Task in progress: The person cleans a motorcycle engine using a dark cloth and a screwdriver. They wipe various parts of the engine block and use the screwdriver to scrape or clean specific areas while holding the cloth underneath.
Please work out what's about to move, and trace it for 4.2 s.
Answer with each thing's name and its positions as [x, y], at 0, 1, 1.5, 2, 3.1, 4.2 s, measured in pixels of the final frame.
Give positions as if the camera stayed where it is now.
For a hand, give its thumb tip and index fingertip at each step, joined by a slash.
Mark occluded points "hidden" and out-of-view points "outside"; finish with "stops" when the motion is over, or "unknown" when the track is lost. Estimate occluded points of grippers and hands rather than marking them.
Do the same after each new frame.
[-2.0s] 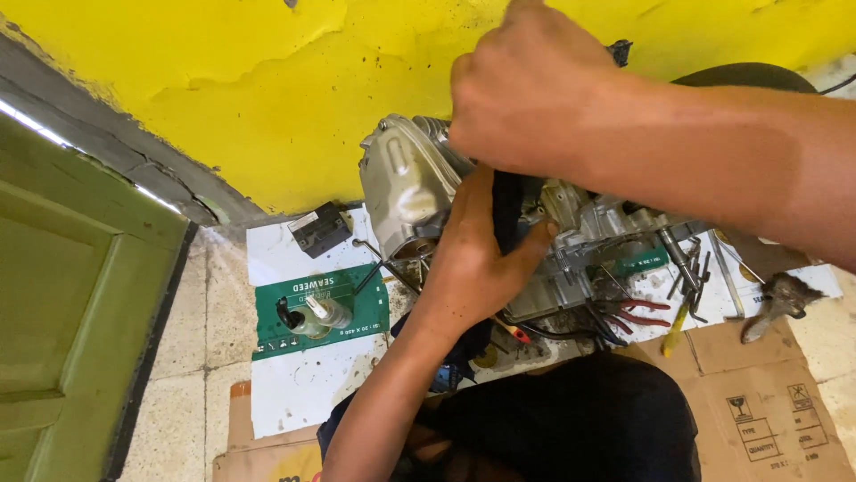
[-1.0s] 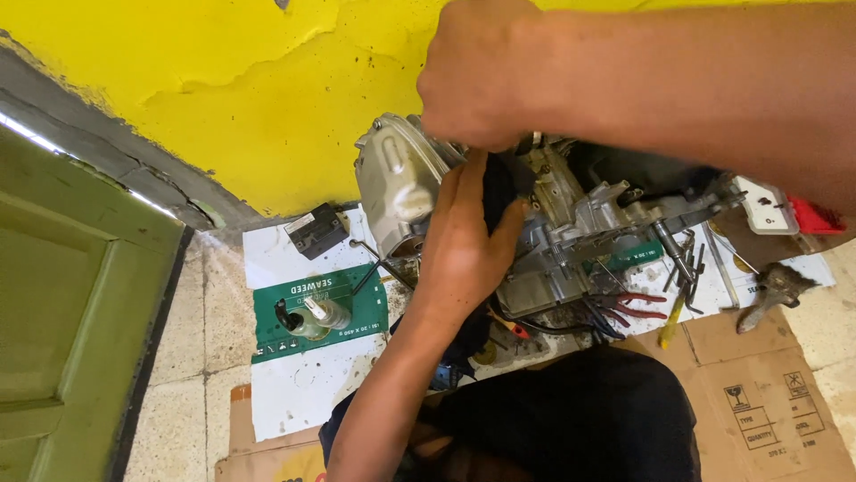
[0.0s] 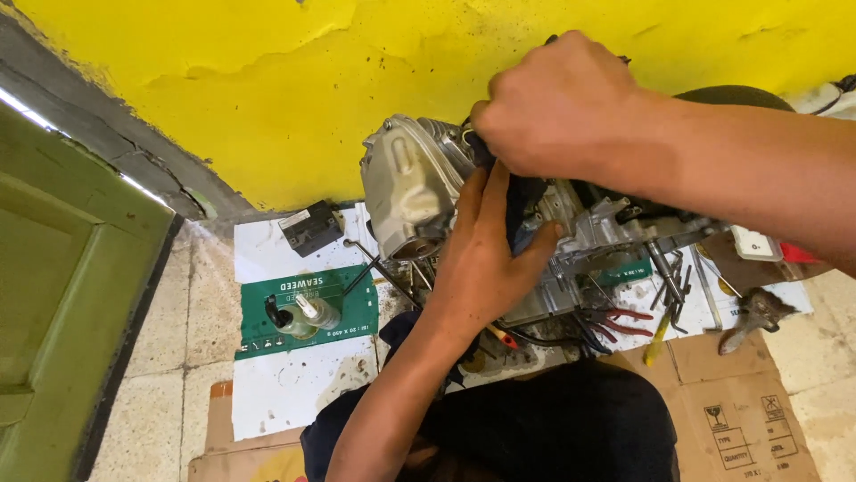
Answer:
dark navy cloth: [522, 208] [522, 202] [481, 269] [469, 261] [459, 260] [467, 267]
left hand: [554, 230]/[506, 158] [552, 234]/[504, 163] [512, 177]/[470, 154] [471, 157]/[469, 145] [470, 156]/[458, 134] [487, 162]/[467, 141]
right hand: [511, 134]/[524, 134] [496, 127]/[513, 114] [483, 129]/[488, 119] [491, 106]/[506, 86] [491, 113]/[494, 112] [465, 162]/[510, 109]

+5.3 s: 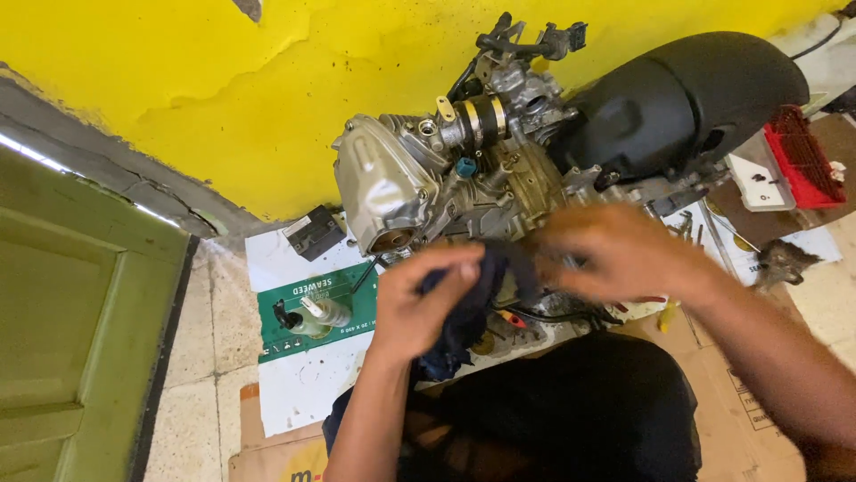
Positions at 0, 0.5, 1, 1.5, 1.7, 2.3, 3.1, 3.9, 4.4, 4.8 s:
dark navy cloth: [468, 301] [484, 231] [478, 266] [495, 258] [488, 262] [438, 226] [426, 272] [415, 275] [427, 272] [427, 284]
thin red-shafted screwdriver: hidden [545, 193] hidden hidden hidden [482, 168] [484, 185] [434, 153] [447, 173] [448, 144]
left hand: [470, 272]/[471, 249] [501, 217]/[515, 205] [469, 193]/[487, 191] [501, 212]/[515, 207] [497, 214]/[506, 200] [455, 227]/[423, 199] [433, 180]/[421, 151] [429, 183]/[413, 147] [434, 198]/[432, 162] [443, 180]/[440, 146]
right hand: [547, 262]/[541, 259] [532, 199]/[520, 179] [478, 167]/[479, 160] [487, 165]/[491, 155] [484, 154]/[485, 146] [487, 175]/[488, 156] [487, 205]/[489, 193] [452, 191]/[444, 169] [462, 199]/[455, 185] [470, 166]/[463, 149]

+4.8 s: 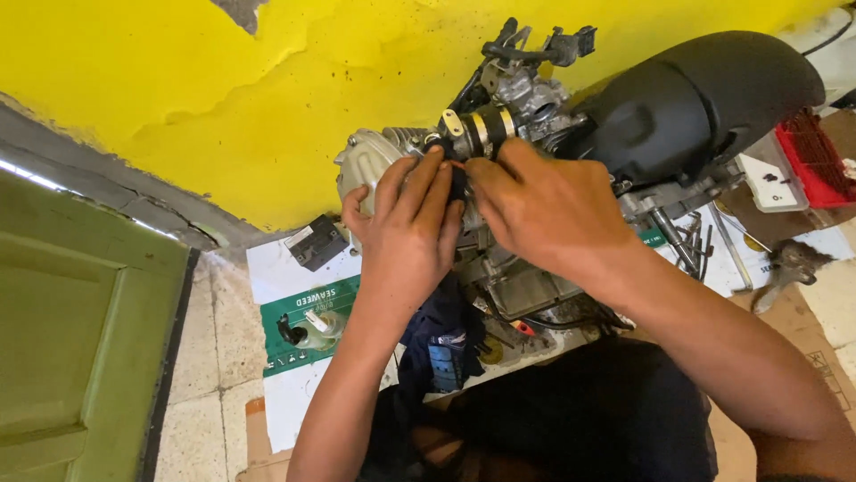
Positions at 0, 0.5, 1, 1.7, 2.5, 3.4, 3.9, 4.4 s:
dark navy cloth: [439, 311] [440, 317] [441, 296] [446, 302] [464, 282] [465, 253] [464, 247] [462, 243]
thin red-shafted screwdriver: [457, 165] [466, 158] [474, 150] [492, 175] [543, 122] [509, 41] [520, 147] [509, 107]
left hand: [452, 201]/[448, 166] [458, 211]/[465, 187] [458, 192]/[447, 150] [460, 196]/[462, 174] [469, 152]/[491, 130] [474, 158]/[493, 130] [481, 139]/[489, 124] [476, 106]/[473, 117]
right hand: [482, 187]/[473, 170] [488, 198]/[480, 175] [495, 171]/[486, 151] [500, 189]/[495, 175] [538, 144]/[529, 115] [509, 123]/[528, 102] [529, 150]/[539, 136] [511, 113]/[534, 119]

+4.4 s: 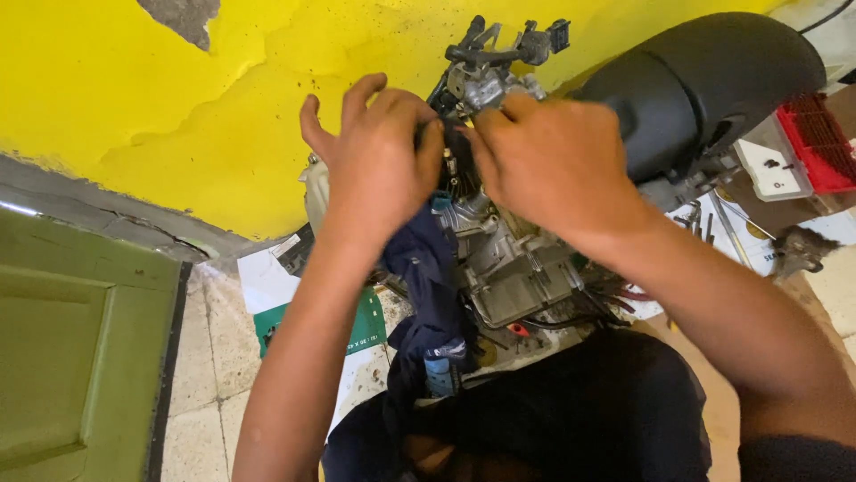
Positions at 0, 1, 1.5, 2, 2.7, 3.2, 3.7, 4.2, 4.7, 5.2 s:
dark navy cloth: [425, 268] [425, 267] [433, 271] [462, 349] [474, 363] [445, 377] [351, 237] [380, 260] [372, 266] [384, 275]
thin red-shafted screwdriver: [467, 123] [472, 123] [475, 124] [503, 386] [572, 347] outside [623, 408] [590, 110] [580, 101] [568, 108]
left hand: [430, 124]/[430, 134] [428, 123]/[428, 137] [426, 116]/[415, 126] [424, 320]/[418, 308] [439, 380]/[432, 377] [483, 377]/[488, 343] [381, 169]/[381, 173] [429, 139]/[384, 170] [418, 134]/[400, 148] [430, 110]/[416, 121]
right hand: [467, 131]/[495, 134] [468, 133]/[505, 133] [491, 129]/[507, 133] [478, 402]/[481, 369] [544, 350]/[545, 368] outside/[477, 470] [584, 396]/[566, 379] [552, 116]/[537, 125] [549, 108]/[532, 135] [548, 112]/[540, 139]

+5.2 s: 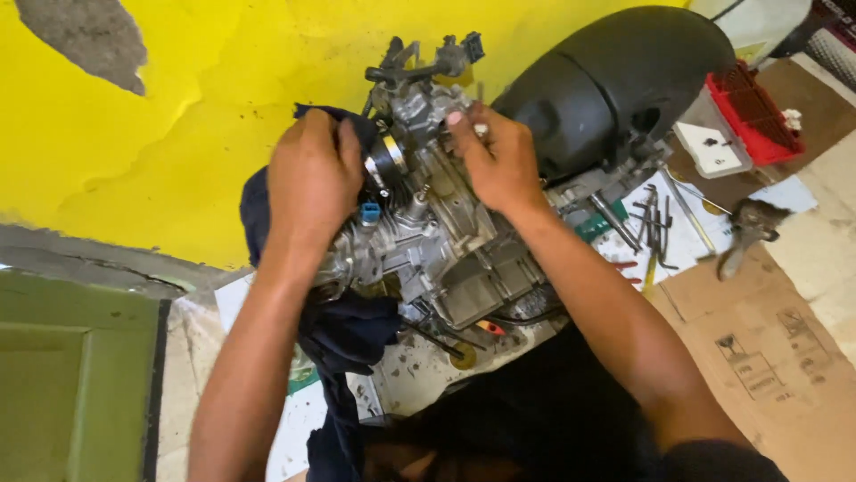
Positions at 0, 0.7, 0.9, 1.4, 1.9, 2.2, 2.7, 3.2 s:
dark navy cloth: [328, 288] [321, 265] [318, 246] [305, 251] [315, 257] [314, 230] [318, 233] [321, 233]
left hand: [353, 129]/[343, 140] [352, 124]/[343, 148] [351, 123]/[350, 144] [372, 132]/[341, 155] [375, 140]/[348, 172] [401, 133]/[376, 158] [400, 115]/[409, 120] [404, 119]/[331, 139]

